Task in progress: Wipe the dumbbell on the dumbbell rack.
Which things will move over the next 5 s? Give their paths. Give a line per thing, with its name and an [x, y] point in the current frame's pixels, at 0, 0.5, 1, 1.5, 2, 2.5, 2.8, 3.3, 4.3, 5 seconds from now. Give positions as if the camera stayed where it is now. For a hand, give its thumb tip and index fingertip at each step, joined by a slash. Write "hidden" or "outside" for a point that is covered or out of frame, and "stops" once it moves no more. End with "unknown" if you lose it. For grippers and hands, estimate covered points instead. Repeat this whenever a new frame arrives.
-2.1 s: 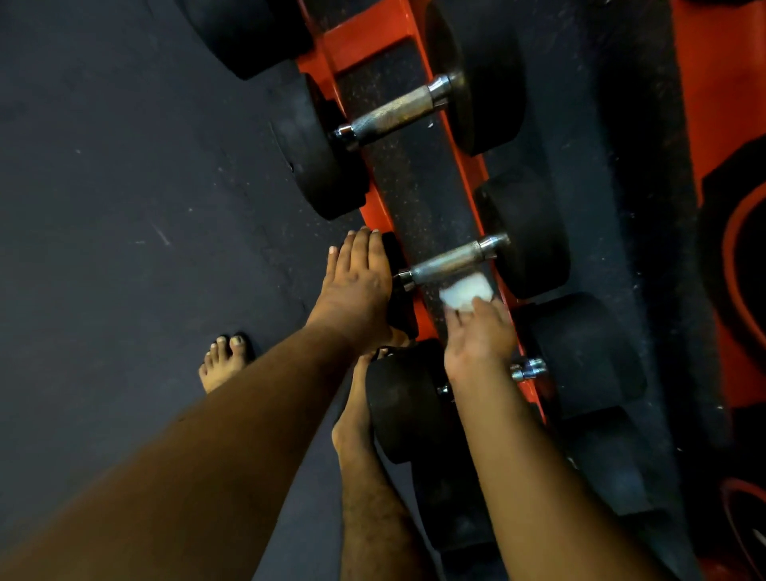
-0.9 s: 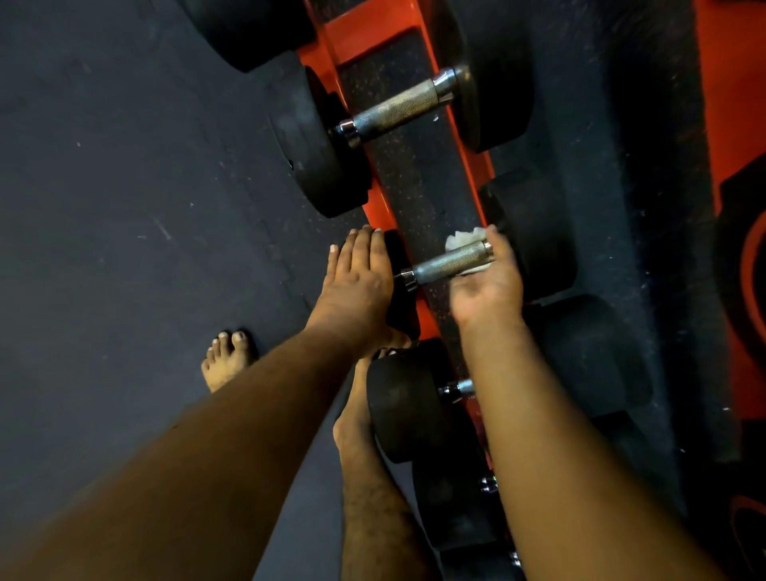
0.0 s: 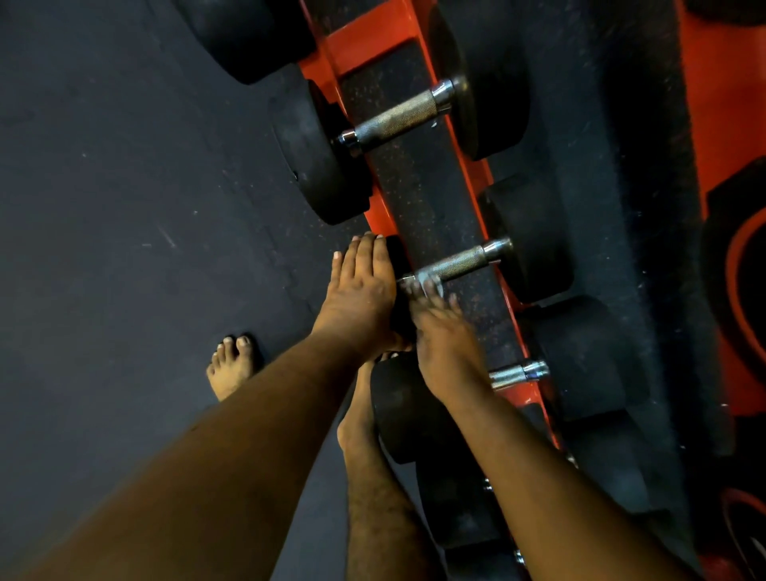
small white wipe: [430, 285] [434, 286] [464, 246] [426, 300] [429, 255] [466, 246] [462, 246] [455, 245] [483, 368] [478, 367]
left hand: [415, 345]/[373, 231] [416, 338]/[375, 230] [412, 342]/[374, 233] [416, 343]/[374, 231] [415, 348]/[375, 233] [409, 344]/[374, 232] [410, 346]/[374, 233] [412, 345]/[376, 233] [449, 461]/[420, 368] [451, 453]/[418, 362]
right hand: [420, 322]/[406, 288] [438, 268]/[431, 268] [476, 232]/[471, 237] [423, 295]/[412, 289] [411, 292]/[398, 262] [436, 293]/[434, 252] [418, 277]/[413, 264] [442, 282]/[427, 259] [472, 399]/[450, 362] [473, 410]/[460, 377]

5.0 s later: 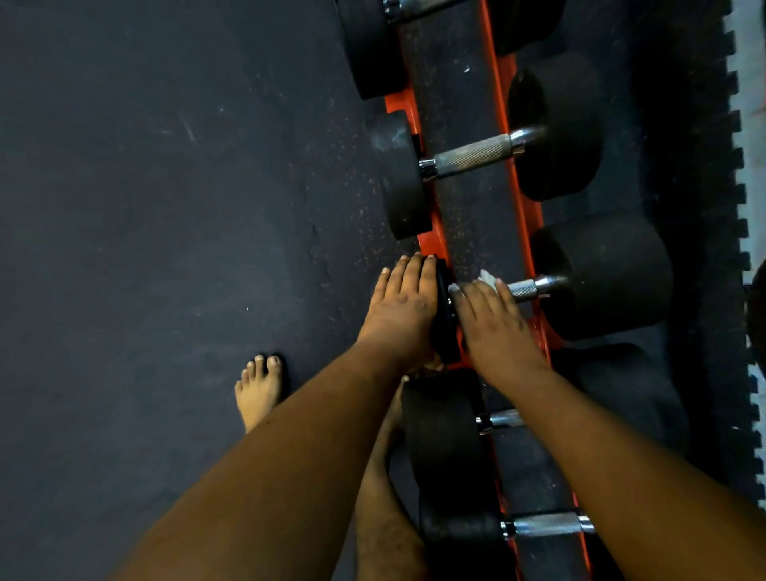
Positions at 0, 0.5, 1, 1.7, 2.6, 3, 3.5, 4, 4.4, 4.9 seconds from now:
small white wipe: [486, 279] hidden hidden [484, 277] [518, 298] [509, 300] [468, 287] [451, 266] [478, 333] [520, 270]
right hand: [475, 327]/[465, 292] [467, 300]/[461, 290] [472, 315]/[467, 292] [472, 309]/[457, 277] [526, 265]/[517, 270] [518, 266]/[508, 268] [465, 280]/[461, 279] [465, 280]/[449, 255] [486, 348]/[479, 322] [531, 273]/[526, 261]

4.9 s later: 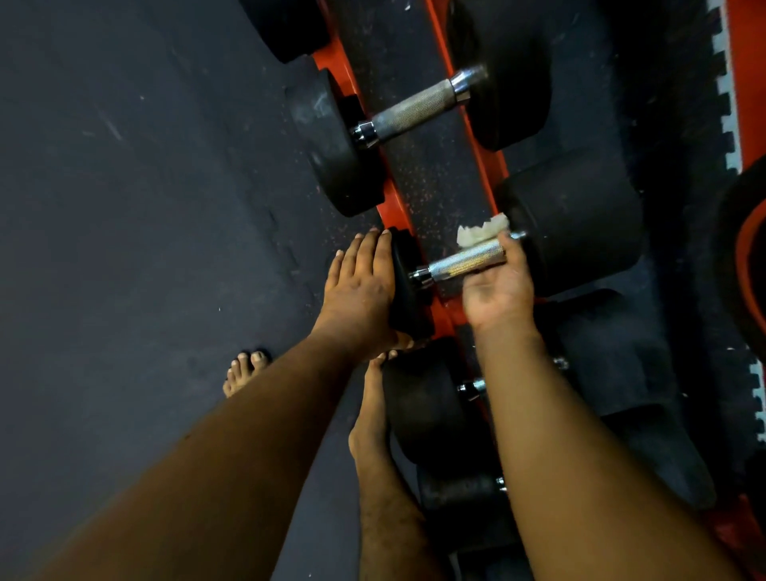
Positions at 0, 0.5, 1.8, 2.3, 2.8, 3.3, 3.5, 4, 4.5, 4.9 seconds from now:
small white wipe: [482, 232] [439, 295] [469, 367] [470, 370] [479, 373] [481, 374] [482, 374] [484, 375] [539, 390] [502, 377]
left hand: [416, 341]/[380, 228] [423, 340]/[379, 229] [467, 467]/[430, 366] [457, 459]/[429, 360] stops
right hand: [495, 235]/[488, 223] [427, 295]/[417, 289] [482, 402]/[460, 365] [481, 411]/[469, 373] [482, 417]/[479, 380] [476, 394]/[492, 372] [481, 403]/[502, 371] [511, 414]/[481, 378] [538, 380]/[531, 370] [502, 366]/[496, 362]

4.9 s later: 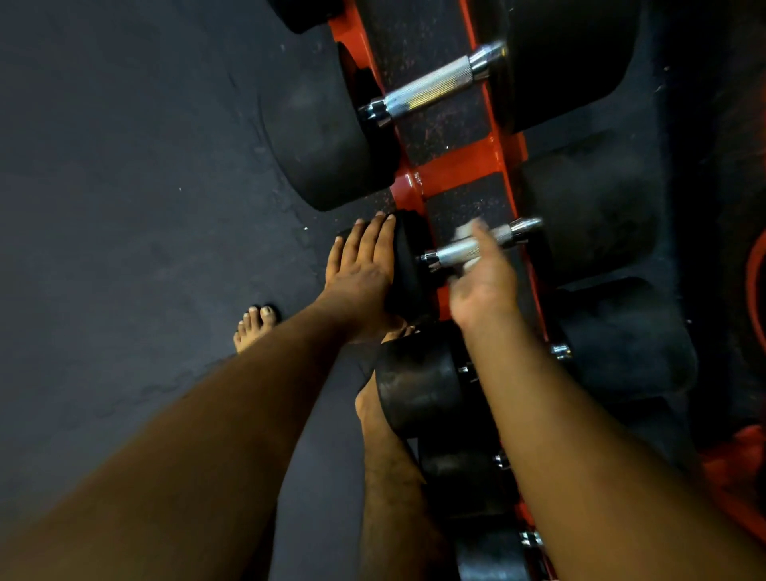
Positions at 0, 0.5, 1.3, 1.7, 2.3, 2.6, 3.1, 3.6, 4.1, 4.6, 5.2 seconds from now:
small white wipe: [466, 238] [471, 259] [499, 220] [497, 243] [467, 239] [441, 278] [453, 231] [469, 228] [505, 267] [446, 292] [472, 266]
right hand: [466, 222]/[461, 224] [475, 231]/[463, 238] [500, 208]/[500, 212] [506, 208]/[499, 210] [464, 216]/[463, 224] [434, 277]/[425, 270] [468, 278]/[451, 231] [468, 280]/[460, 231] [496, 282]/[515, 258] [440, 288]/[446, 275] [463, 264]/[475, 248]

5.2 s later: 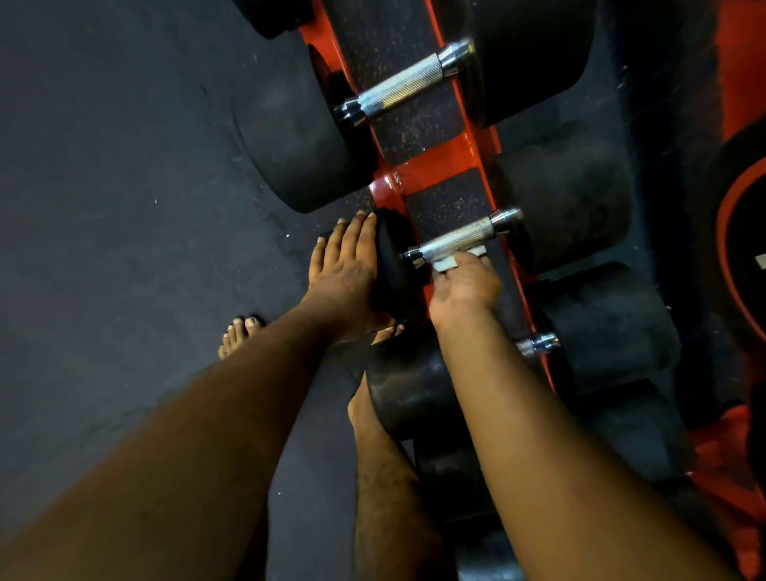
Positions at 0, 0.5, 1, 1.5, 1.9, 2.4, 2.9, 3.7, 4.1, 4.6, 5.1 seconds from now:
small white wipe: [456, 260] [436, 262] [442, 234] [430, 280] [455, 227] [464, 342] [457, 356] [481, 348] [461, 360] [507, 391] [494, 373]
left hand: [397, 317]/[367, 210] [399, 317]/[366, 211] [394, 319]/[366, 212] [394, 320]/[364, 210] [395, 320]/[365, 211] [430, 376]/[404, 298] [454, 433]/[418, 340] [448, 429]/[419, 338] stops
right hand: [448, 259]/[459, 242] [435, 239]/[435, 236] [453, 221]/[456, 219] [423, 285]/[414, 273] [454, 255]/[439, 219] [480, 365]/[459, 334] [459, 363]/[466, 354] [465, 374]/[496, 342] [481, 371]/[461, 346] [519, 403]/[507, 379] [494, 352]/[491, 346]

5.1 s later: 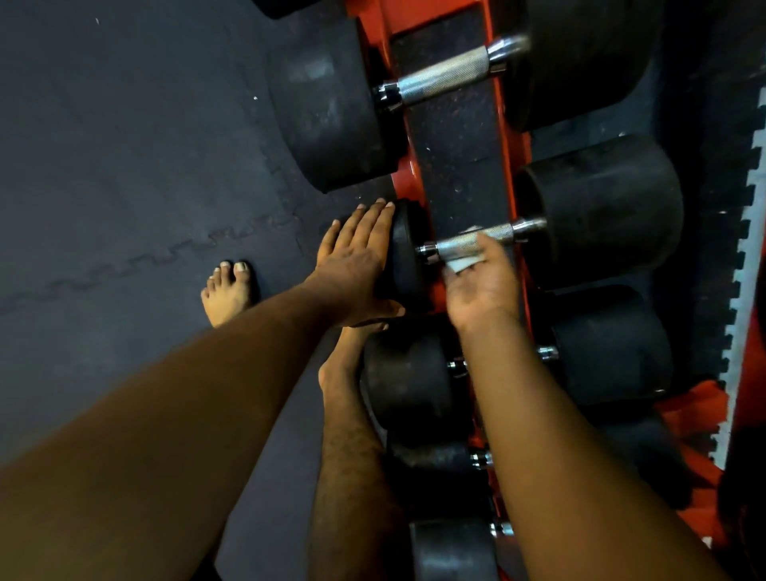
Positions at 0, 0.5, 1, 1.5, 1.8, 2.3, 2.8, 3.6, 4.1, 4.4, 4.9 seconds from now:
small white wipe: [464, 258] [482, 253] [494, 235] [441, 255] [442, 248] [436, 279] [479, 236] [448, 263] [472, 231] [436, 287] [464, 344]
left hand: [402, 311]/[385, 198] [402, 313]/[385, 198] [403, 312]/[386, 198] [403, 311]/[384, 199] [404, 310]/[384, 197] [403, 310]/[385, 198] [401, 310]/[386, 198] [403, 309]/[386, 195] [400, 306]/[386, 198] [397, 334]/[393, 248] [427, 427]/[423, 344]
right hand: [468, 232]/[466, 226] [487, 218]/[492, 223] [505, 206]/[499, 210] [434, 243]/[432, 246] [445, 255]/[437, 239] [452, 308]/[433, 280] [490, 237]/[483, 219] [436, 258]/[431, 255] [464, 261]/[453, 233] [451, 305]/[432, 274] [472, 371]/[457, 345]

